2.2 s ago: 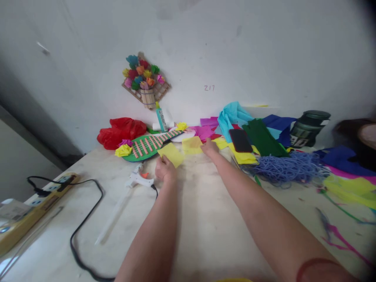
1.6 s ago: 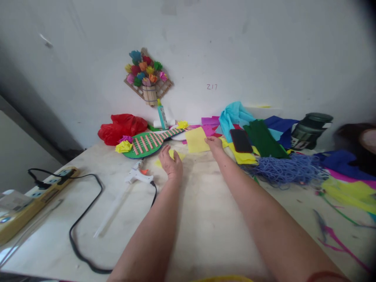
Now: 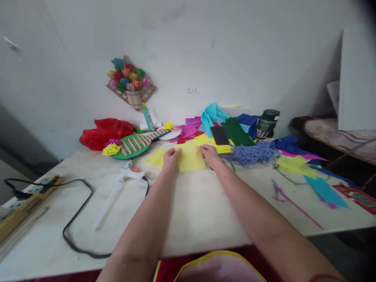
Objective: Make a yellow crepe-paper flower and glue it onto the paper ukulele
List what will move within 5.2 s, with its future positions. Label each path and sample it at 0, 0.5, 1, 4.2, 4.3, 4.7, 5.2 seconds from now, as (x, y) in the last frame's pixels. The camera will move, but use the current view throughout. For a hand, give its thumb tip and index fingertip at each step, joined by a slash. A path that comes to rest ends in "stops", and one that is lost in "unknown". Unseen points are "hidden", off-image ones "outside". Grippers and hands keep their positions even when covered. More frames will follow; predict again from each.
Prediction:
black smartphone: (220, 136) (220, 136) (219, 133) (237, 136) stops
black-handled scissors: (213, 163) (213, 163) (213, 163) (231, 169) (232, 169) (235, 166) (235, 166)
right hand: (196, 147)/(198, 150) (201, 146)/(201, 150) (213, 139)/(217, 135) (218, 160)/(212, 157) (220, 160)/(215, 158) (199, 155)/(199, 151) (200, 156)/(200, 154)

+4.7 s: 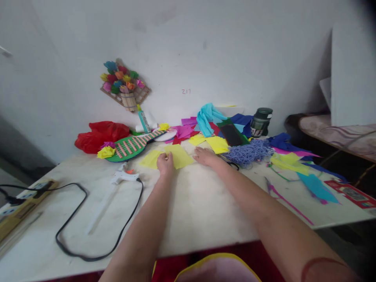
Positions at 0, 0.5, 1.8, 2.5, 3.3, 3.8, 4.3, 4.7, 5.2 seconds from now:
pale yellow crepe-paper square: (180, 157) (182, 160) (147, 176) (167, 161) (174, 161) (174, 166) stops
green paper ukulele: (132, 145) (132, 145) (132, 145) (132, 145) (132, 145) (134, 141) (136, 138) (156, 132) (155, 135)
white hot glue gun: (123, 176) (123, 176) (107, 187) (105, 191) stops
left hand: (170, 153)/(168, 160) (171, 154)/(170, 161) (131, 176)/(133, 178) (165, 154)/(166, 159) (162, 153)/(161, 158) unknown
right hand: (194, 155)/(194, 151) (194, 157)/(195, 155) (191, 170)/(190, 161) (199, 170)/(195, 162) unknown

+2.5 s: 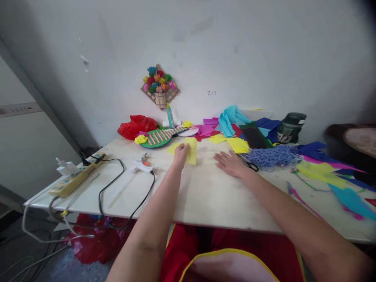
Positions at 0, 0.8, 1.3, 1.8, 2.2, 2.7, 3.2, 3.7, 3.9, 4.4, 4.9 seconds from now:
pale yellow crepe-paper square: (190, 150) (195, 153) (194, 157) (194, 157) (194, 157) (194, 157) (199, 152) (207, 156) (211, 158) (207, 161) (199, 158)
green paper ukulele: (160, 137) (160, 137) (162, 134) (164, 130) (181, 127) stops

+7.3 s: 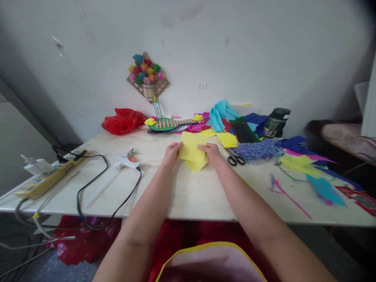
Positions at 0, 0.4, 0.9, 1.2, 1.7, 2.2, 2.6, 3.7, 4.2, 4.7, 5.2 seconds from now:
pale yellow crepe-paper square: (192, 146) (199, 140) (198, 138) (188, 144) (159, 147) stops
pale yellow crepe-paper square: (196, 161) (198, 155) (200, 153) (203, 144) (202, 150) (197, 150) (181, 142) (193, 155) (190, 154) (187, 160) hidden
folded bright yellow crepe-paper strip: (227, 140) (227, 140) (227, 140) (227, 140) (227, 140) (227, 140) (227, 140) (227, 137) (211, 137) (201, 152) (200, 152)
left hand: (183, 142)/(182, 147) (188, 145)/(186, 145) (196, 151)/(192, 140) (180, 148)/(181, 143) (171, 141)/(168, 139) (188, 144)/(185, 146) (173, 136)/(175, 137) (186, 148)/(185, 151) (181, 149)/(181, 149) (190, 141)/(185, 140) (195, 145)/(191, 142)
right hand: (197, 146)/(199, 146) (206, 140)/(206, 138) (206, 141)/(206, 138) (207, 142)/(208, 140) (205, 145)/(205, 142) (201, 143)/(197, 144) (177, 172)/(175, 161) (221, 143)/(226, 142) (219, 138)/(216, 134) (210, 145)/(208, 143) (209, 141)/(207, 137)

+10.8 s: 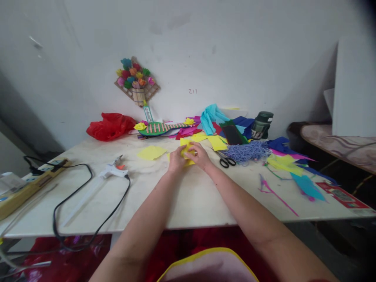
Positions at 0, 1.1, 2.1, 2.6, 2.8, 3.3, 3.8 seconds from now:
folded bright yellow crepe-paper strip: (186, 150) (193, 153) (189, 148) (184, 150) (183, 152) (189, 153) (190, 150)
left hand: (190, 157)/(187, 147) (184, 156)/(191, 153) (187, 148)/(185, 146) (183, 148)/(181, 148) (183, 147)/(181, 149) (186, 151)/(183, 151) (170, 142)/(180, 145)
right hand: (186, 153)/(188, 153) (199, 149)/(200, 138) (194, 144)/(194, 142) (188, 158)/(185, 151) (188, 157)/(186, 152) (198, 142)/(195, 145) (205, 141)/(204, 140)

